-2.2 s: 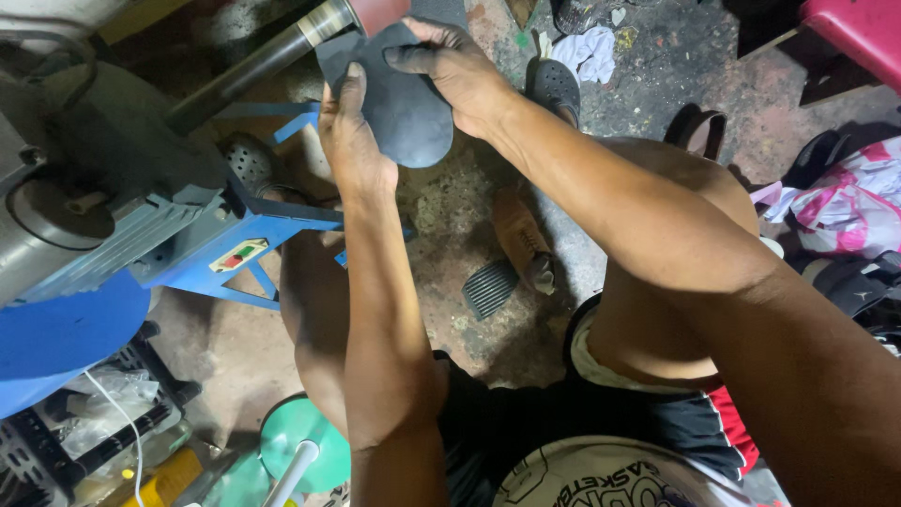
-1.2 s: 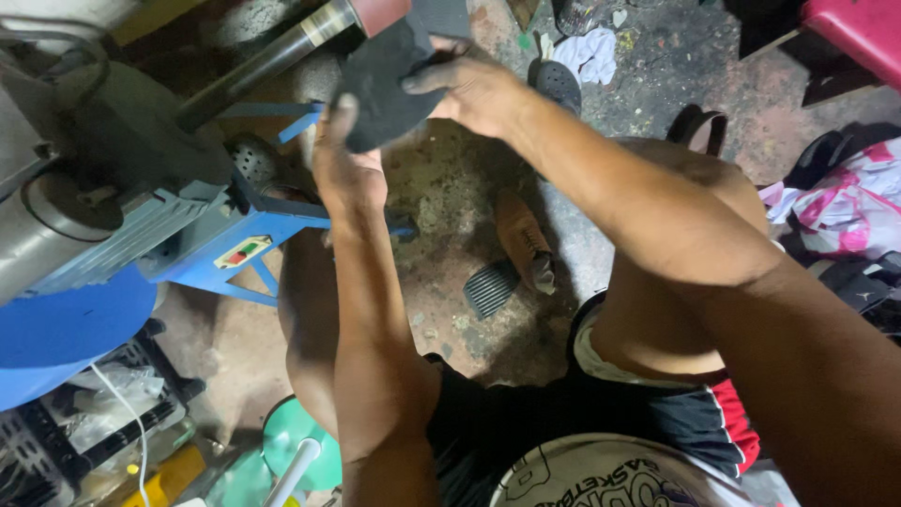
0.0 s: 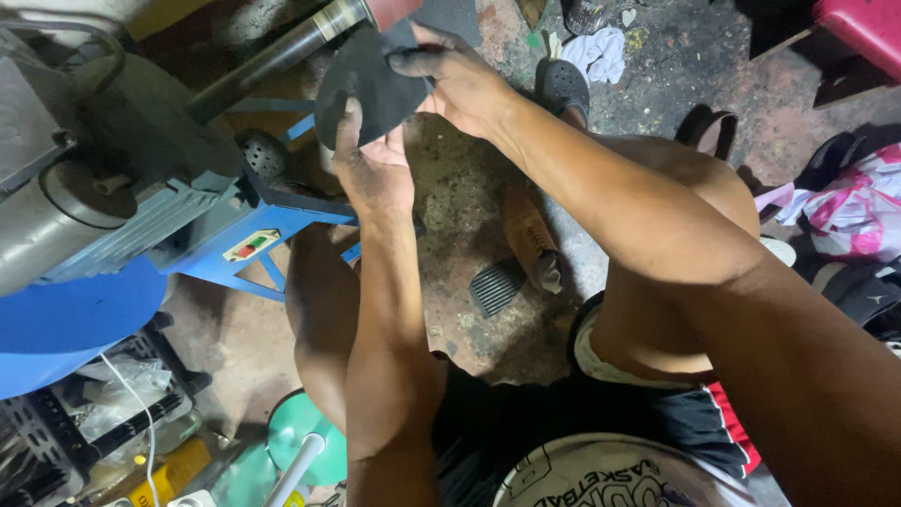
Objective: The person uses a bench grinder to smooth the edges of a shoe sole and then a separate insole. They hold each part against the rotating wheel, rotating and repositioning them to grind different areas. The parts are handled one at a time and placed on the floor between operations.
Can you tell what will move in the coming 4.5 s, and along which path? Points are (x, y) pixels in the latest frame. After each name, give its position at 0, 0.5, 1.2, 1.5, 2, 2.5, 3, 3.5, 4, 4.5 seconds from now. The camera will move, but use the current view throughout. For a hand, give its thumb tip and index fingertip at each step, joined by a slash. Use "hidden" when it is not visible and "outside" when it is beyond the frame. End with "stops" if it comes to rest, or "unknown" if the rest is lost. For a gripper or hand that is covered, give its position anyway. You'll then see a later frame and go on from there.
dark gray rubber sole piece: (370, 85) (385, 83) (356, 69) (349, 48) (355, 56) (355, 46) (365, 53) (359, 45) (358, 49) (370, 64)
left hand: (350, 111)/(345, 82) (368, 113)/(354, 86) (360, 91)/(351, 76) (339, 62)/(334, 50) (359, 69)/(353, 55) (332, 60)/(341, 51) (343, 61)/(352, 49) (332, 53)/(347, 49) (333, 53)/(349, 42) (361, 75)/(363, 60)
right hand: (396, 65)/(382, 46) (417, 72)/(397, 44) (394, 70)/(385, 58) (370, 64)/(369, 54) (389, 71)/(388, 54) (391, 53)/(384, 35) (406, 62)/(391, 34) (394, 50)/(390, 39) (393, 40)/(390, 34) (411, 69)/(407, 56)

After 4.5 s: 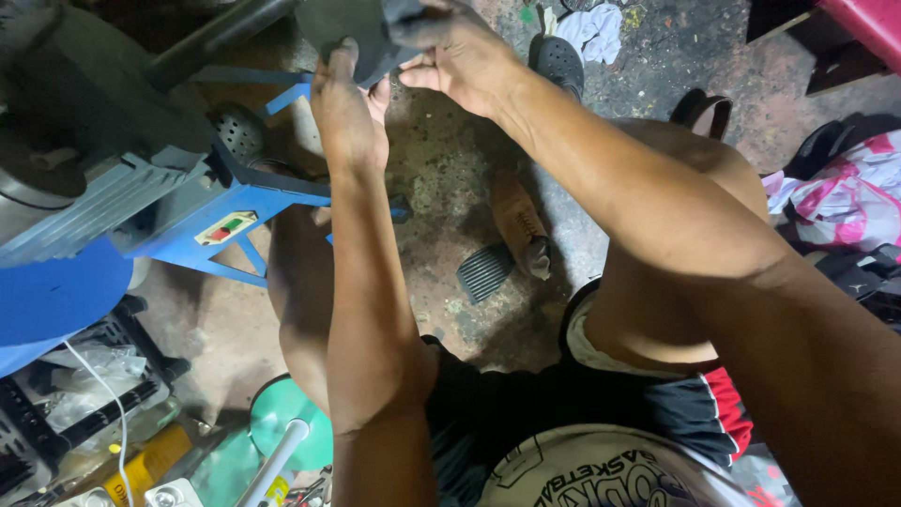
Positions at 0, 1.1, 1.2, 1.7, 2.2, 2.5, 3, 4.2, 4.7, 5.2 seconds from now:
dark gray rubber sole piece: (355, 28) (362, 24) (356, 17) (364, 37) (349, 26) (368, 34) (369, 27) (396, 53) (392, 46) (410, 53)
left hand: (345, 41)/(347, 25) (341, 37)/(345, 21) (335, 26)/(340, 10) (350, 62)/(350, 44) (330, 50)/(332, 32) (345, 52)/(349, 41) (340, 37)/(343, 19) (383, 77)/(385, 58) (366, 59)/(370, 43) (366, 80)/(378, 55)
right hand: (398, 33)/(394, 20) (379, 30)/(368, 1) (373, 18)/outside (391, 53)/outside (376, 31)/(368, 10) (386, 36)/(374, 10) (385, 29)/(371, 3) (404, 46)/outside (388, 30)/(370, 18) (410, 36)/(398, 3)

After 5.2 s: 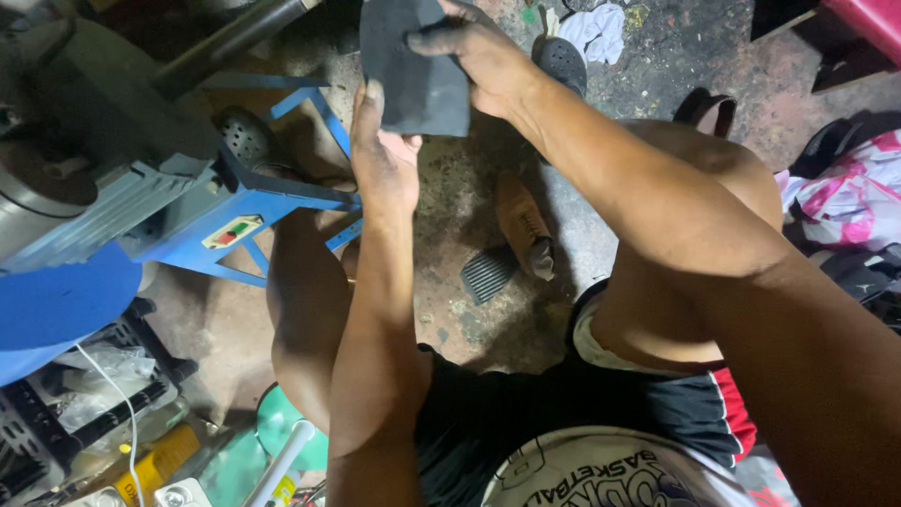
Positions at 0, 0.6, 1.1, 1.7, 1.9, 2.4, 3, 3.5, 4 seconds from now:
dark gray rubber sole piece: (412, 65) (348, 43) (381, 68) (375, 67) (374, 65) (346, 44) (335, 23) (345, 36) (337, 34)
left hand: (370, 92)/(381, 67) (343, 67)/(333, 53) (379, 98)/(369, 76) (367, 99)/(361, 73) (334, 98)/(342, 83) (323, 82)/(326, 63) (328, 34)/(334, 22) (349, 56)/(351, 47) (340, 60)/(352, 55)
right hand: (413, 48)/(401, 14) (377, 30)/(363, 15) (407, 47)/outside (401, 46)/(376, 2) (414, 28)/(393, 2) (399, 40)/(383, 14) (374, 14)/(372, 10) (398, 43)/(379, 31) (382, 41)/(364, 31)

